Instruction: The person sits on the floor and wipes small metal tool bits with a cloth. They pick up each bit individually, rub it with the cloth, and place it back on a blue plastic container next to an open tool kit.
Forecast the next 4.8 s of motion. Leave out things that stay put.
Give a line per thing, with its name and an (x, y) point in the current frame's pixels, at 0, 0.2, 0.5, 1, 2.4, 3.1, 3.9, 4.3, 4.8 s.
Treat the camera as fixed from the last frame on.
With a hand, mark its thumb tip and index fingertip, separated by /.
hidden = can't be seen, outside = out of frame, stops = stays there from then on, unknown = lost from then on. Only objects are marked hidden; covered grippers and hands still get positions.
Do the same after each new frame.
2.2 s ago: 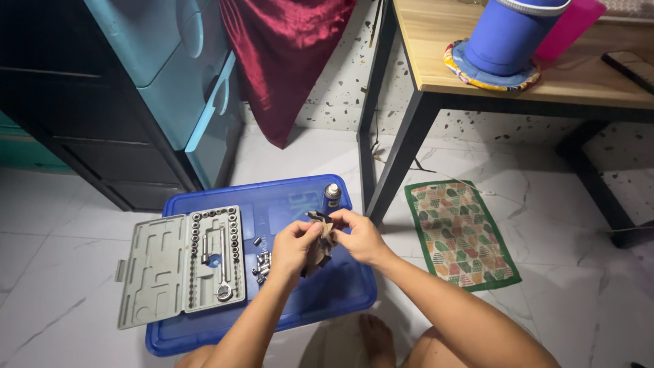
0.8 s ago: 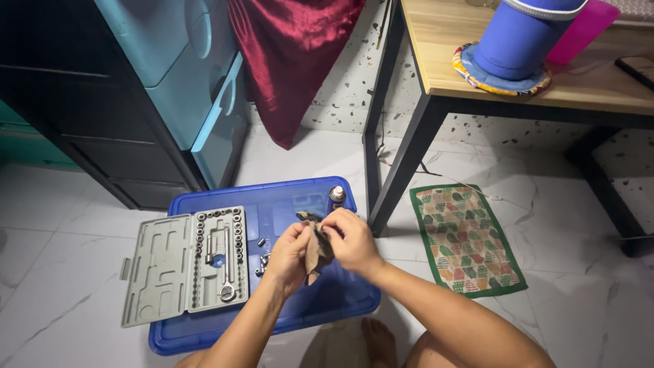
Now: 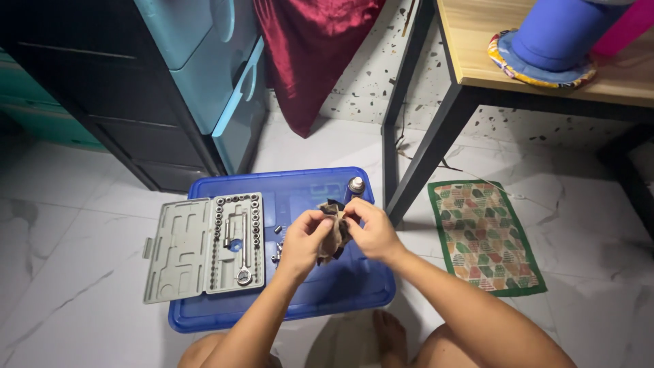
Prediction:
brown and black cloth: (333, 233) (334, 227) (338, 233) (336, 237) (327, 239) (322, 229) (315, 237) (301, 233) (265, 238)
small chrome socket: hidden hidden hidden hidden (327, 216) (322, 220) (324, 216) (321, 215) (286, 205)
left hand: (327, 221)/(330, 220) (328, 221)/(329, 217) (319, 214)/(329, 215) (325, 222)/(328, 219) (320, 224)/(321, 225) (315, 219)/(323, 208) (299, 211)/(311, 213) (284, 209)/(296, 210) (241, 215)/(256, 213)
right hand: (346, 219)/(345, 217) (340, 218)/(338, 218) (343, 214)/(337, 213) (339, 221)/(336, 218) (333, 221)/(330, 217) (331, 222)/(327, 210) (328, 223)/(327, 216) (325, 220)/(322, 212) (291, 199)/(287, 195)

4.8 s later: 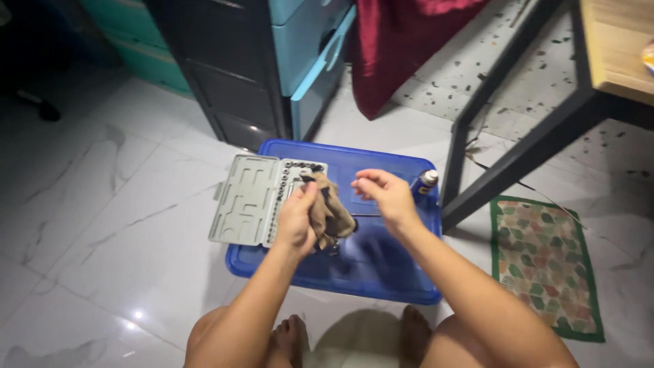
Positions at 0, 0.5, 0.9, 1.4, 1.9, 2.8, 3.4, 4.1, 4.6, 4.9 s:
brown and black cloth: (328, 213) (260, 192) (251, 191) (247, 188) (245, 188) (243, 190) (243, 198) (254, 203) stops
small chrome socket: (355, 185) (340, 168) (313, 156) hidden hidden hidden hidden hidden hidden hidden
left hand: (312, 185)/(325, 186) (235, 170)/(245, 171) (226, 172)/(234, 173) (224, 168)/(234, 169) (222, 168)/(230, 171) (217, 169)/(227, 166) (215, 177)/(230, 174) (230, 181)/(243, 180) (232, 182)/(245, 184) (232, 182)/(245, 184)
right hand: (362, 181)/(358, 176) (342, 168)/(341, 165) (314, 155)/(314, 151) (330, 144)/(320, 141) (329, 158)/(316, 151) (360, 194)/(355, 189) (355, 223)/(352, 216) (370, 206)/(371, 202) (347, 228)/(348, 223) (336, 239)/(339, 232)

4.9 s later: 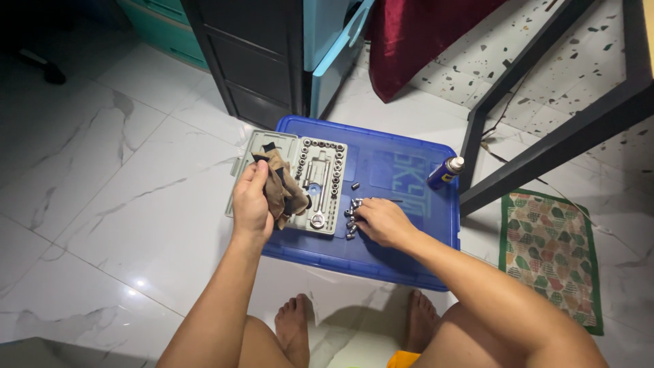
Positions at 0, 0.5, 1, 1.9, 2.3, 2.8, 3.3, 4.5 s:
brown and black cloth: (283, 188) (298, 188) (377, 204) (411, 217) (395, 209) (408, 211) (394, 208) (398, 221)
small chrome socket: (356, 212) (390, 179) (409, 190) (419, 196) hidden hidden hidden hidden
left hand: (259, 162)/(272, 166) (274, 161)/(286, 159) (363, 193)/(370, 181) (398, 190)/(412, 196) (395, 187)/(399, 194) (397, 193)/(405, 186) (397, 193)/(390, 193) (391, 189)/(392, 199)
right hand: (358, 225)/(360, 219) (394, 184)/(391, 184) (417, 197)/(409, 195) (422, 202)/(425, 194) (430, 188)/(422, 177) (417, 190)/(403, 179) (411, 198)/(411, 195) (410, 200)/(415, 197)

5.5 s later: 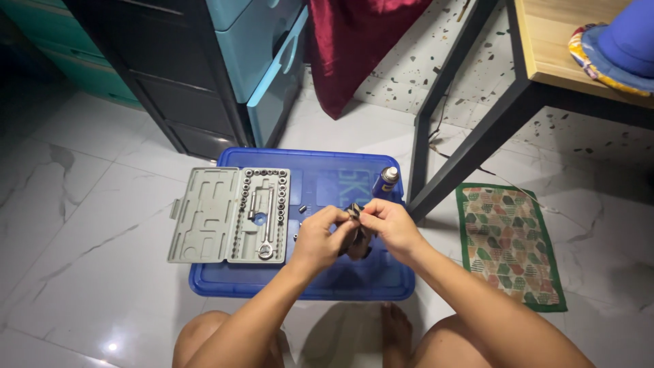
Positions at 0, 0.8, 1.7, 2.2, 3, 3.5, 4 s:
brown and black cloth: (357, 234) (337, 231) (317, 220) (211, 211) (149, 249) (162, 243) (167, 240)
small chrome socket: hidden (341, 206) (352, 193) (316, 196) (287, 214) (276, 224) (292, 196)
left hand: (356, 223)/(351, 221) (326, 205)/(328, 213) (297, 192)/(306, 198) (182, 191)/(188, 192) (117, 232)/(124, 233) (130, 226)/(136, 227) (135, 220)/(141, 221)
right hand: (362, 215)/(362, 218) (345, 219)/(345, 206) (363, 193)/(356, 196) (321, 198)/(313, 194) (293, 215)/(292, 210) (279, 227)/(279, 221) (297, 197)/(295, 193)

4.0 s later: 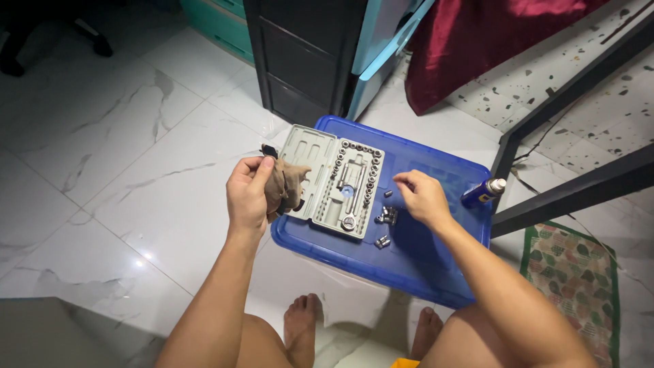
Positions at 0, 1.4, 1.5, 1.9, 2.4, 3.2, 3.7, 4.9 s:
brown and black cloth: (285, 185) (294, 180) (295, 179) (295, 178) (311, 177) (376, 173) (370, 172) (430, 237)
small chrome socket: (394, 180) (336, 179) (333, 174) (332, 181) hidden hidden hidden hidden
small chrome socket: hidden hidden hidden hidden hidden hidden (388, 211) (448, 211)
left hand: (266, 158)/(268, 161) (279, 154)/(280, 155) (278, 153)/(280, 156) (281, 153)/(283, 156) (295, 151)/(298, 154) (364, 147)/(368, 146) (357, 147)/(361, 146) (428, 202)/(433, 216)
right hand: (399, 182)/(396, 178) (337, 182)/(341, 179) (334, 176)/(339, 173) (344, 172)/(343, 168) (422, 180)/(421, 176) (417, 227)/(417, 220) (386, 225)/(391, 221) (457, 213)/(449, 210)

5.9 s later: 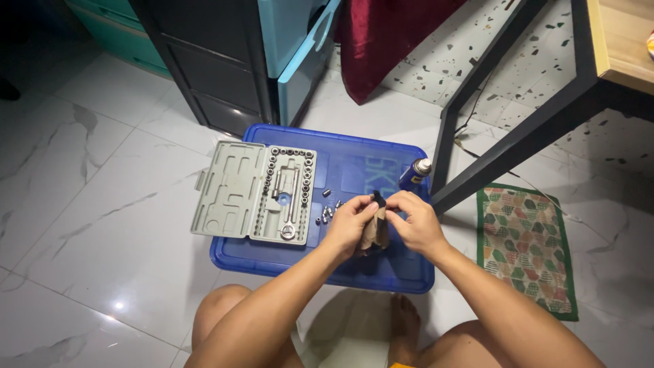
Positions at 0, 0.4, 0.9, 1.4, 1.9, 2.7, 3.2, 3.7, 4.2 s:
brown and black cloth: (374, 225) (382, 221) (371, 220) (374, 219) (367, 220) (364, 214) (366, 212) (365, 213) (351, 207)
small chrome socket: (384, 205) (383, 204) (381, 202) (381, 201) (381, 199) (373, 197) (377, 195) (370, 193) (383, 188)
left hand: (375, 204)/(379, 200) (377, 203)/(382, 200) (370, 200)/(373, 199) (376, 206)/(376, 200) (369, 195)/(376, 199) (365, 196)/(371, 195) (366, 194)/(364, 201) (360, 192)/(366, 192) (339, 183)/(352, 184)
right hand: (388, 211)/(389, 206) (393, 206)/(392, 201) (386, 206)/(384, 202) (388, 203)/(387, 196) (384, 203)/(384, 197) (378, 206)/(377, 197) (378, 200)/(373, 195) (376, 199)/(372, 193) (392, 189)/(386, 186)

